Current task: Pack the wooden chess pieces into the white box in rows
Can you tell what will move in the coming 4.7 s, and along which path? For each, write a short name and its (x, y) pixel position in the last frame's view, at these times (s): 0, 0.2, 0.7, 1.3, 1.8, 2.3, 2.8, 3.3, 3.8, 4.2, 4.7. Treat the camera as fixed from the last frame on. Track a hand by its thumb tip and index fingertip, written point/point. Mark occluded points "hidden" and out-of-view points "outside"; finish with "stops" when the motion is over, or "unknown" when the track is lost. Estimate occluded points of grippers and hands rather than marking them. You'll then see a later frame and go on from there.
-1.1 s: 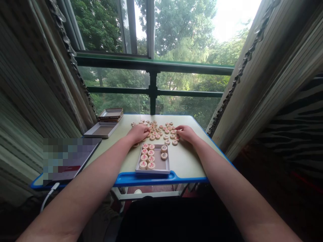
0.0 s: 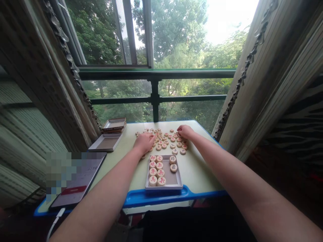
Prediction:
left hand: (155, 136)/(154, 137) (155, 137)/(155, 138) (151, 138)/(154, 138) (147, 140)/(155, 137) (154, 141)/(158, 141) (150, 143)/(160, 140) (157, 143)/(159, 141) (160, 148)/(159, 146) (159, 146)/(158, 142) (160, 145)/(160, 139) (156, 142)/(159, 142)
right hand: (180, 132)/(177, 131) (185, 133)/(181, 131) (188, 137)/(183, 135) (180, 138)/(177, 135) (173, 144)/(168, 143) (171, 145)/(167, 145) (170, 148)/(168, 145) (170, 146)/(167, 145) (168, 149)/(167, 146) (171, 149)/(167, 146) (170, 149)/(168, 147)

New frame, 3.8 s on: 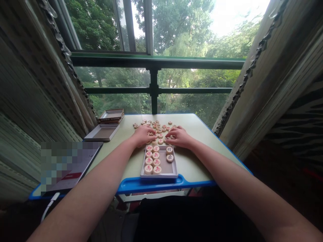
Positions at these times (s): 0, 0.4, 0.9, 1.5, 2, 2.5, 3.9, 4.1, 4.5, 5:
round wooden chess piece with black character: hidden hidden hidden (175, 126) (169, 159) (169, 157) stops
left hand: (157, 137)/(156, 133) (158, 136)/(158, 130) (154, 133)/(157, 133) (154, 132)/(156, 133) (159, 132)/(159, 133) (166, 145)/(166, 146) (154, 131)/(158, 133) (152, 129)/(155, 132) (156, 125)/(157, 129) (152, 134)/(155, 133)
right hand: (165, 140)/(165, 138) (168, 140)/(164, 137) (168, 140)/(165, 138) (174, 129)/(172, 125) (171, 164)/(171, 163) (171, 160)/(170, 160) (172, 159)/(171, 159) (172, 159)/(171, 159) (168, 135)/(163, 135) (174, 137)/(172, 137)

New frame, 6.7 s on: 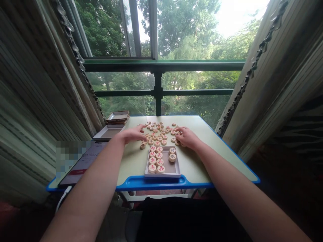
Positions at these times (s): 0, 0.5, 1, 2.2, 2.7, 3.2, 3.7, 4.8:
round wooden chess piece with black character: (143, 146) (143, 146) (144, 146) (165, 132) (166, 132) (169, 132) (174, 162) (173, 168)
left hand: (147, 140)/(146, 127) (147, 145)/(150, 130) (146, 148)/(141, 144) (166, 137)/(168, 130) (165, 138)/(167, 127) (167, 139)/(168, 132) (169, 138)/(169, 137) (163, 130)/(161, 134)
right hand: (177, 134)/(176, 130) (178, 131)/(177, 129) (175, 133)/(173, 132) (168, 136)/(164, 131) (166, 136)/(166, 132) (168, 134)/(169, 132) (174, 167)/(173, 162) (172, 171)/(172, 166)

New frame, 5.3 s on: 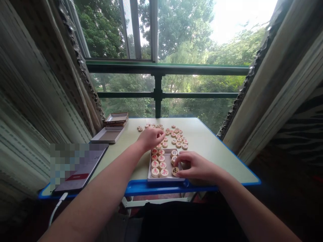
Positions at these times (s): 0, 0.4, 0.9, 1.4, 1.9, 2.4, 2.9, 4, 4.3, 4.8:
left hand: (164, 134)/(163, 138) (165, 134)/(163, 138) (165, 136)/(162, 139) (164, 136)/(162, 140) (162, 136)/(161, 138) (157, 139)/(160, 140) (163, 139)/(163, 140) (159, 140)/(161, 140) (158, 136)/(161, 136) (159, 131)/(159, 130)
right hand: (176, 175)/(175, 169) (177, 173)/(176, 170) (180, 174)/(175, 172) (179, 172)/(177, 173) (181, 162)/(179, 163) (179, 134)/(175, 134) (176, 140)/(173, 138) (173, 143)/(174, 141) (177, 139)/(174, 137) (182, 137)/(180, 136)

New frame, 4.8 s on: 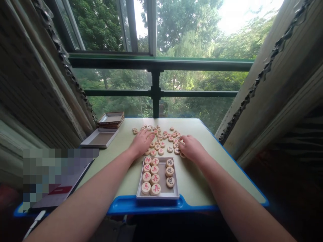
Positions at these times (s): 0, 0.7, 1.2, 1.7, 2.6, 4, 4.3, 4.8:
left hand: (155, 135)/(156, 133) (161, 138)/(163, 137) (155, 138)/(163, 139) (158, 147)/(164, 148) (156, 146)/(159, 149) (148, 137)/(151, 137) (149, 137)/(152, 137) (150, 137)/(154, 138)
right hand: (180, 142)/(179, 141) (171, 143)/(168, 142) (167, 146)/(167, 144) (172, 187)/(171, 185) (173, 187)/(172, 186) (171, 162)/(170, 162) (164, 141)/(164, 140) (160, 144)/(156, 140)

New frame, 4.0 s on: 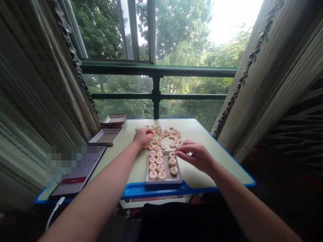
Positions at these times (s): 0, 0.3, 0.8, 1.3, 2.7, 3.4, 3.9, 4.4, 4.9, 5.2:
round wooden chess piece with black character: hidden hidden hidden hidden hidden (168, 134) (177, 165) (173, 168) stops
left hand: (150, 133)/(153, 134) (151, 133)/(153, 134) (152, 134)/(156, 134) (154, 136)/(158, 136) (154, 134)/(158, 134) (157, 134)/(164, 133) (157, 135)/(161, 136) (158, 137)/(160, 137) stops
right hand: (173, 150)/(172, 151) (165, 137)/(165, 136) (161, 139)/(157, 136) (165, 139)/(161, 138) (167, 133)/(166, 135) (167, 135)/(169, 134) (178, 170)/(179, 165) (175, 171)/(176, 166) stops

